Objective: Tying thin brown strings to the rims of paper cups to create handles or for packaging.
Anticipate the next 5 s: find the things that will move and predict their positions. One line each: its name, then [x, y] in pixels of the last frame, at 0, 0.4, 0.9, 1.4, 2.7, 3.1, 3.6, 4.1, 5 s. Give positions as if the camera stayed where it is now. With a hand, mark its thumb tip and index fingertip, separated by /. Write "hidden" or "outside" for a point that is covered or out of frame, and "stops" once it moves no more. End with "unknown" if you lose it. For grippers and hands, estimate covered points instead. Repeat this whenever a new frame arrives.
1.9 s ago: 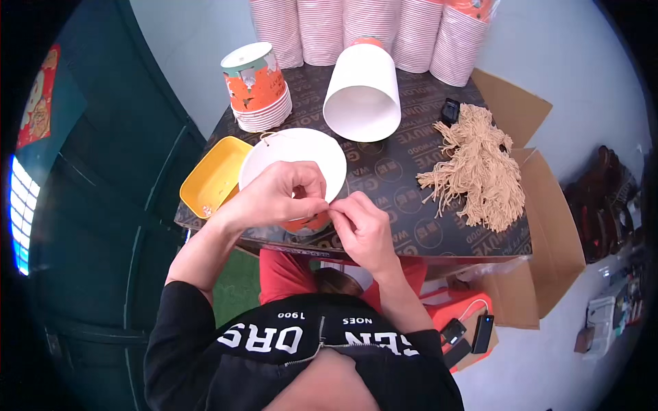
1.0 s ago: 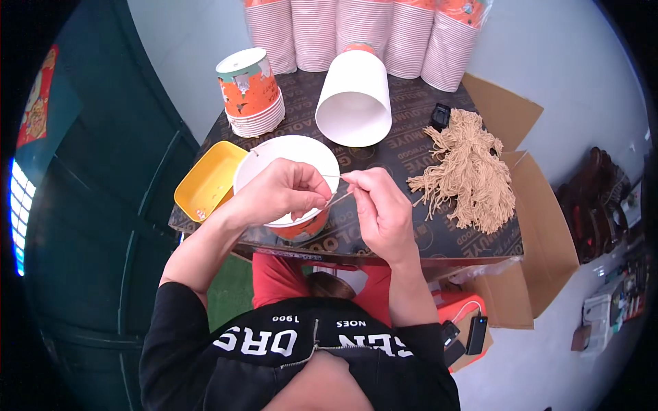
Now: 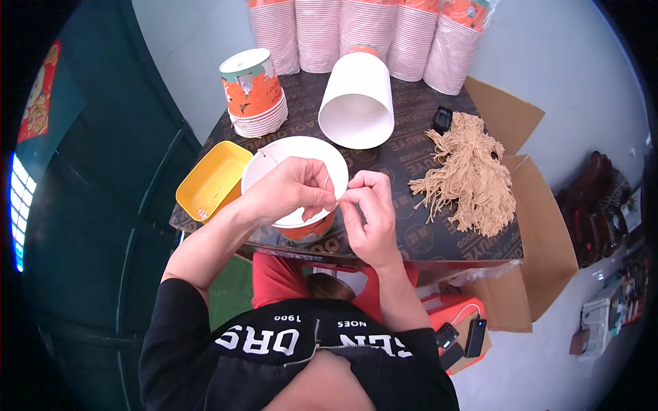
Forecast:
thin brown string: [334, 192] [332, 183] [333, 193] [327, 205] [329, 207] [326, 207] [325, 210] [327, 211] [337, 231]
left hand: [334, 201]/[329, 198] [331, 205]/[325, 200] [326, 198]/[317, 195] [312, 188]/[310, 188] [314, 224]/[314, 219] [315, 219]/[314, 215] [318, 207]/[319, 199] [319, 218]/[322, 213] [289, 206]/[287, 205]
right hand: [339, 205]/[344, 200] [341, 196]/[341, 189] [337, 197]/[332, 189] [341, 218]/[343, 218] [334, 209]/[340, 205] [330, 213]/[333, 209] [328, 217]/[329, 214] [331, 213]/[330, 213] [345, 231]/[345, 231]

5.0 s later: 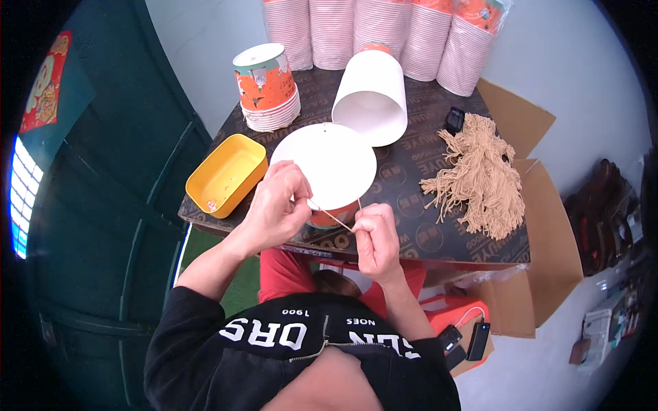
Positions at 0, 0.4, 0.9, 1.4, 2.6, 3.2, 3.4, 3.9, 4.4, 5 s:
orange paper cup with white inside: [325, 174] [325, 174] [321, 163] [178, 75] hidden hidden hidden hidden hidden hidden
thin brown string: [347, 227] [350, 220] [322, 244] [184, 121] hidden hidden hidden hidden hidden hidden
orange paper cup with white inside: [369, 115] [369, 115] [369, 115] [369, 115] [369, 115] [369, 115] [370, 118] [370, 124] [369, 143] [339, 179]
left hand: [301, 200]/[299, 199] [270, 164]/[264, 181] [264, 137]/[243, 148] [185, 58]/[181, 62] [311, 146]/[303, 144] [332, 118]/[319, 115] [336, 119]/[328, 119] [332, 129]/[329, 131] [319, 148]/[320, 117] [294, 175]/[295, 125]
right hand: [356, 228]/[356, 227] [385, 222]/[385, 213] [430, 217]/[423, 218] [426, 220]/[419, 222] [422, 224]/[417, 225] [407, 142]/[414, 136] [398, 134]/[408, 131] [401, 139]/[404, 141] [408, 150]/[399, 171] [383, 173]/[380, 201]

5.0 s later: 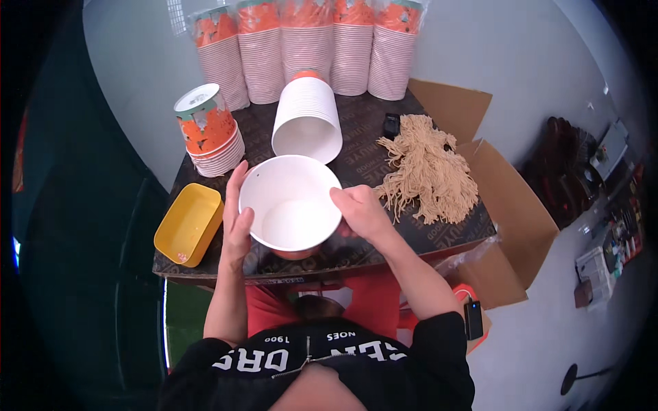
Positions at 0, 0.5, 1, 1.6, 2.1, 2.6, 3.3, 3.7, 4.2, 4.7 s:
thin brown string: hidden hidden hidden hidden [397, 208] [384, 213] [380, 212] [380, 212] [384, 208] [386, 221]
left hand: [251, 210]/[243, 164] [246, 203]/[240, 168] [217, 211]/[217, 191] [223, 221]/[229, 208] [234, 224]/[242, 216] [247, 238]/[257, 233] [275, 254]/[285, 254] [278, 254]/[286, 256] [277, 253]/[286, 255] [281, 258]/[291, 259]
right hand: [332, 191]/[336, 218] [363, 205]/[363, 210] [408, 216]/[410, 212] [418, 215]/[420, 211] [393, 223]/[399, 223] [371, 238]/[376, 241] [398, 227]/[398, 223] [396, 205]/[393, 200] [389, 205]/[388, 203] [376, 226]/[379, 225]

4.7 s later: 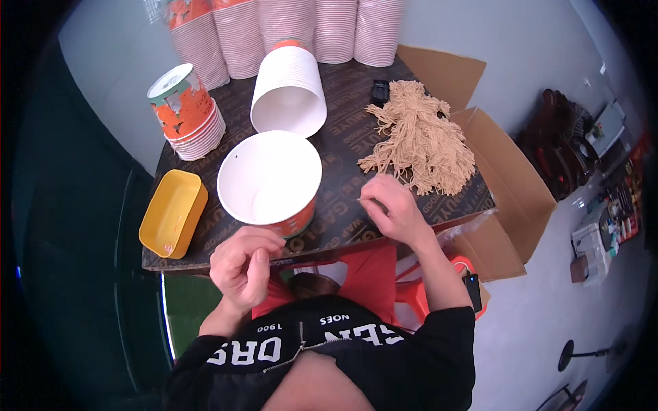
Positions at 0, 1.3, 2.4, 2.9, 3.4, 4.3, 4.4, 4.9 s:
thin brown string: [376, 195] [358, 230] [363, 210] [361, 215] [339, 233] [337, 191] [328, 188] [321, 181]
left hand: [262, 245]/[273, 246] [304, 253]/[304, 252] [290, 200]/[296, 191] [298, 205]/[307, 197] [292, 196]/[285, 198] [309, 200]/[311, 196] stops
right hand: [366, 201]/[368, 201] [322, 248]/[323, 249] [320, 208]/[325, 213] [314, 206]/[319, 211] [321, 208]/[322, 209] [339, 187]/[334, 184] [332, 185]/[326, 186] [328, 192]/[326, 187]

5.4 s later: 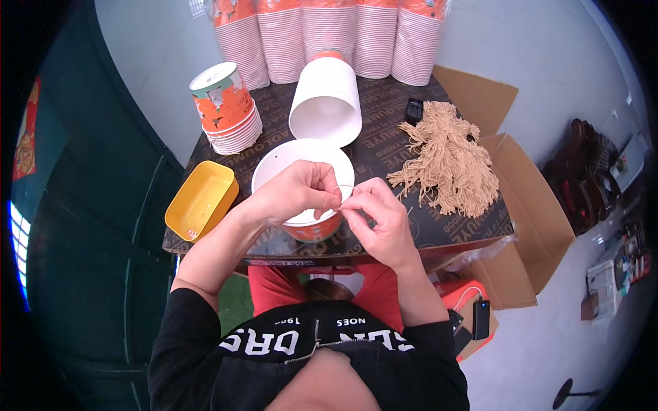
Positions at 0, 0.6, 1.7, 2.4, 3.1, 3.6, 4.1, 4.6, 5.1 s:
thin brown string: [352, 195] [350, 187] [344, 192] [341, 196] [342, 194] [343, 193] [342, 192] [359, 205] [366, 214]
left hand: [338, 204]/[335, 199] [332, 200]/[333, 192] [322, 186]/[316, 185] [320, 191]/[316, 188] [331, 195]/[331, 192] [335, 191]/[333, 190] [325, 193]/[330, 187] [332, 194]/[328, 194] [321, 186]/[316, 190]
right hand: [349, 210]/[348, 204] [350, 198]/[348, 194] [347, 215]/[347, 214] [349, 195]/[350, 195] [343, 192]/[342, 191] [341, 196]/[339, 193] [347, 192]/[340, 193] [364, 208]/[369, 200] [380, 220]/[381, 219]

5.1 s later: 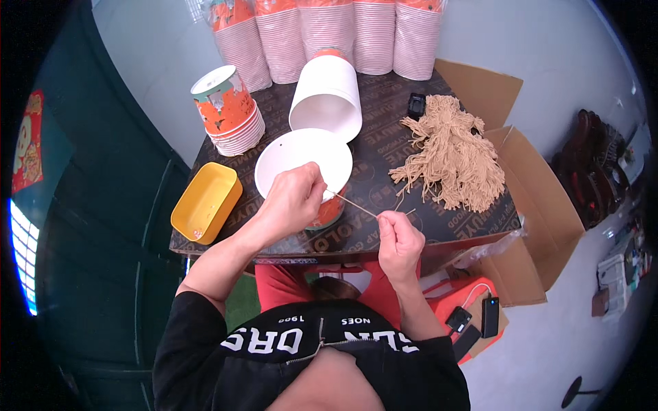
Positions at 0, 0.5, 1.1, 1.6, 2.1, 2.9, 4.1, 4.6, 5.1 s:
orange paper cup with white inside: [305, 175] [302, 180] [295, 177] [313, 169] [309, 169] [309, 169] [290, 183] stops
thin brown string: [365, 211] [386, 218] [334, 199] [337, 187] [313, 188] [315, 225] [344, 169] [337, 170] [336, 168]
left hand: [319, 184]/[315, 188] [246, 191]/[263, 185] [342, 199]/[333, 196] [355, 243]/[363, 221] [311, 208]/[302, 175] [298, 246]/[303, 243] [293, 218]/[292, 214] [282, 209]/[279, 203] [280, 207]/[279, 202]
right hand: [380, 217]/[381, 215] [400, 218]/[395, 227] [341, 220]/[341, 218] [344, 201]/[333, 192] [338, 199]/[325, 189] [308, 244]/[305, 225] [354, 211]/[356, 205] [343, 219]/[345, 220] [336, 217]/[339, 217]

